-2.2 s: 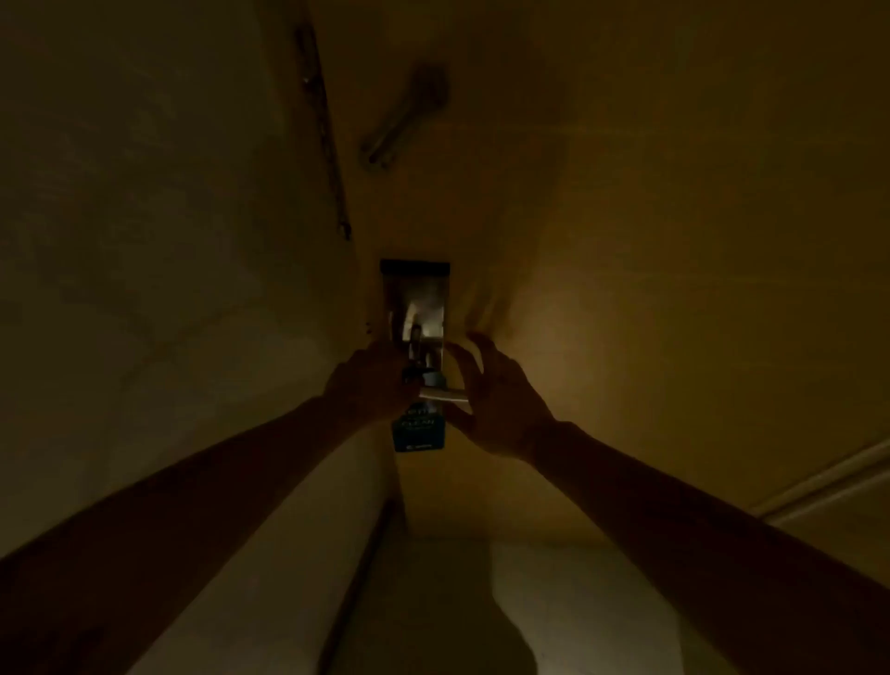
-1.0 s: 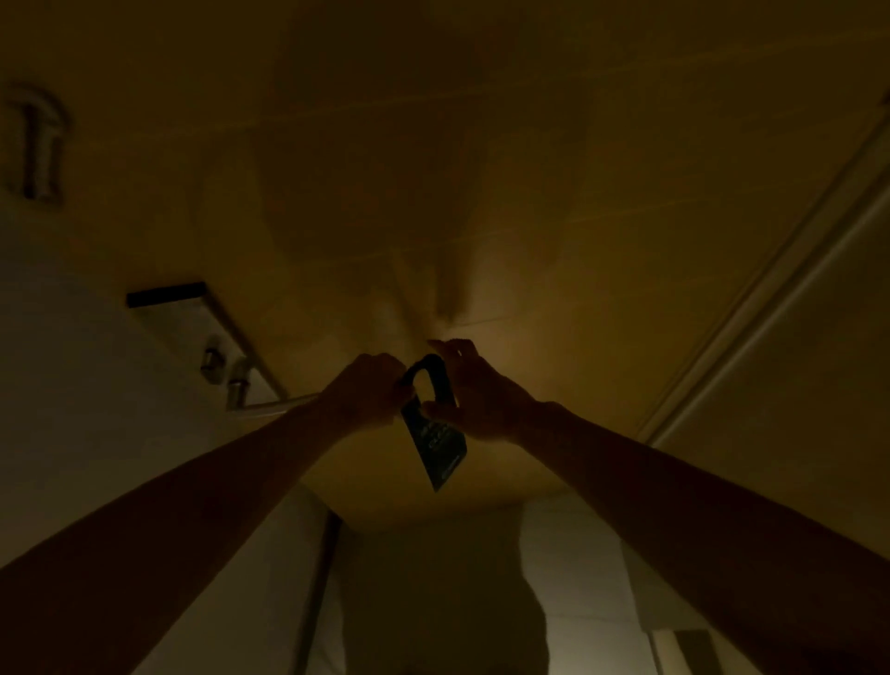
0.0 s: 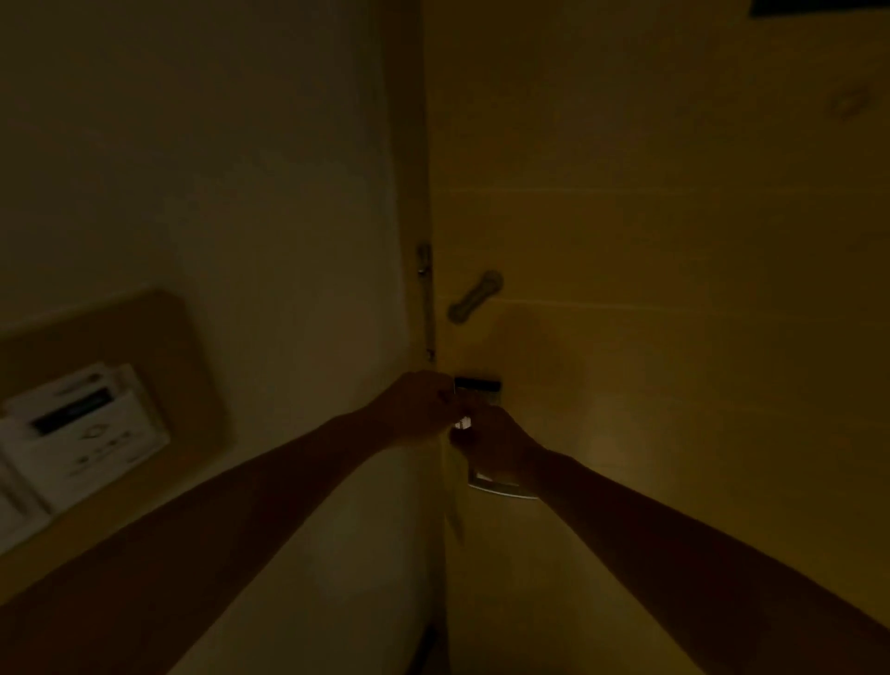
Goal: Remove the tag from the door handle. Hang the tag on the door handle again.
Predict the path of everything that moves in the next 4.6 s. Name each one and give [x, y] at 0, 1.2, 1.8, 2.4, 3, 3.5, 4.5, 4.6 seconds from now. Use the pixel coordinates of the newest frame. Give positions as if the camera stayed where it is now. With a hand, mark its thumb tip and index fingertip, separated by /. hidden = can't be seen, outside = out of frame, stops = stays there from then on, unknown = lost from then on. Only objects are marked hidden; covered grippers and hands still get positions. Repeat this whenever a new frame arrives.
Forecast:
yellow and teal door hanger tag: hidden [395, 529] [349, 624] outside outside outside hidden hidden
wooden door with metal lever handles: [667, 362] [632, 375] [631, 415] [657, 481] [807, 661] outside hidden hidden
left hand: [465, 409]/[449, 420] [385, 468]/[383, 475] [351, 559]/[346, 567] outside outside outside unknown
right hand: [461, 430]/[447, 403] [471, 501]/[481, 473] [454, 562]/[473, 491] outside/[491, 623] outside outside unknown

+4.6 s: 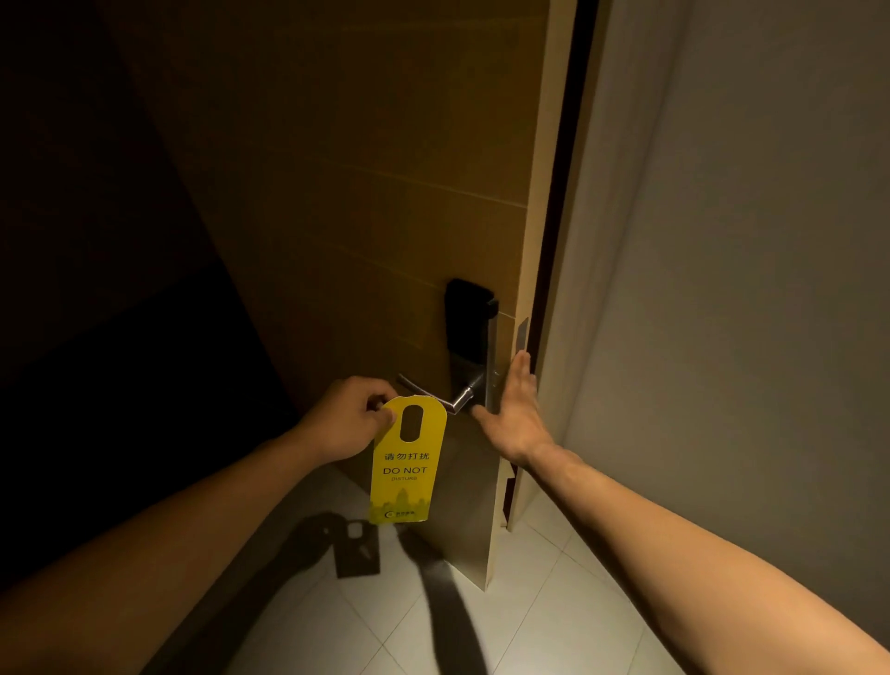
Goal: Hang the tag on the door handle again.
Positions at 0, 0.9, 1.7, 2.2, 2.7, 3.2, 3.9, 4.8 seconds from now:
yellow and teal door hanger tag: [406, 462] [415, 446] [403, 447] [354, 461] [363, 436] [391, 404] [411, 404] [464, 414]
wooden door with metal lever handles: [382, 237] [393, 233] [391, 235] [377, 241] [377, 241] [373, 246] [372, 240] [405, 246]
left hand: [394, 410]/[402, 414] [408, 397]/[416, 402] [393, 398]/[403, 401] [343, 411]/[349, 420] [358, 395]/[362, 401] [391, 357]/[397, 357] [423, 351]/[432, 353] [459, 371]/[459, 374]
right hand: [472, 408]/[521, 349] [492, 407]/[529, 342] [476, 415]/[505, 344] [405, 436]/[420, 359] [383, 399]/[392, 377] [402, 375]/[404, 384] [426, 375]/[427, 384] [488, 403]/[484, 402]

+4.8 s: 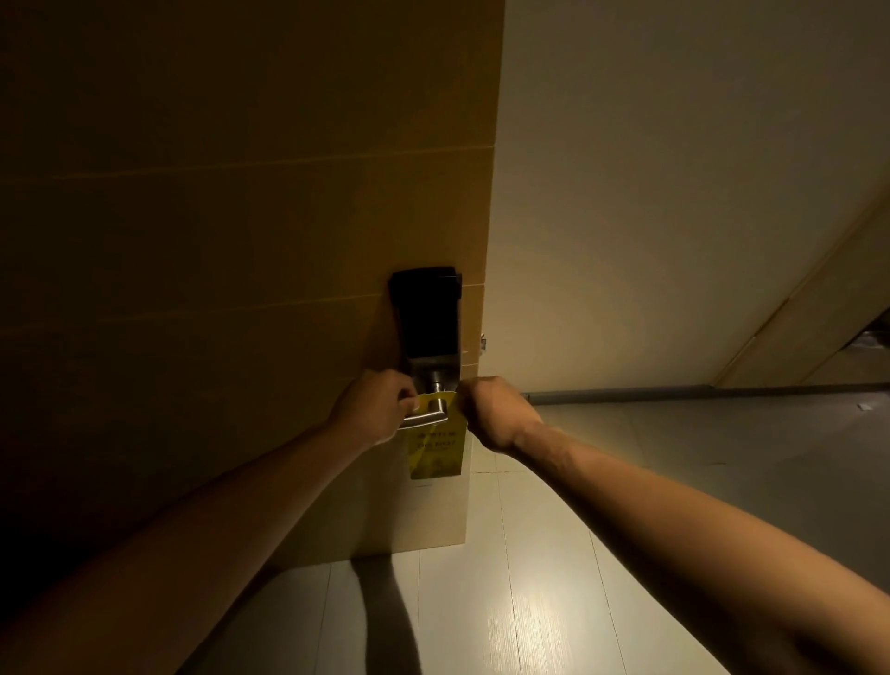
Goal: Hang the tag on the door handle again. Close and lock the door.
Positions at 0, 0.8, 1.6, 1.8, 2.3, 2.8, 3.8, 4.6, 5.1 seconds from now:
yellow and teal door hanger tag: [438, 437] [447, 455] [447, 455] [447, 455] [447, 455] hidden hidden hidden hidden
wooden door with metal lever handles: [250, 285] [71, 166] [148, 218] [125, 214] [75, 234] outside hidden hidden hidden
left hand: [416, 398]/[415, 401] [356, 251]/[329, 272] [385, 233]/[319, 207] [366, 188]/[277, 137] unknown
right hand: [463, 411]/[459, 412] [460, 169]/[489, 152] [449, 141]/[473, 81] [490, 102]/[484, 76] [583, 102]/outside unknown

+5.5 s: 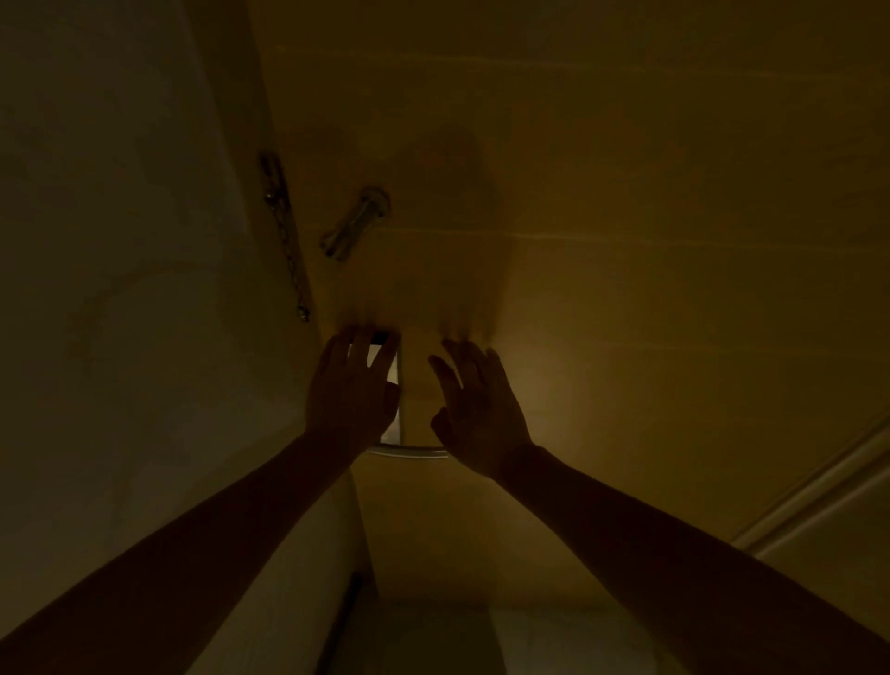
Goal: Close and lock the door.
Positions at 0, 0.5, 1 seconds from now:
wooden door with metal lever handles: [584, 313] [587, 312] [622, 321]
left hand: [386, 390]/[386, 347] [420, 388]/[409, 323] [437, 387]/[415, 319]
right hand: [440, 410]/[441, 359] [451, 394]/[466, 338] [476, 379]/[498, 325]

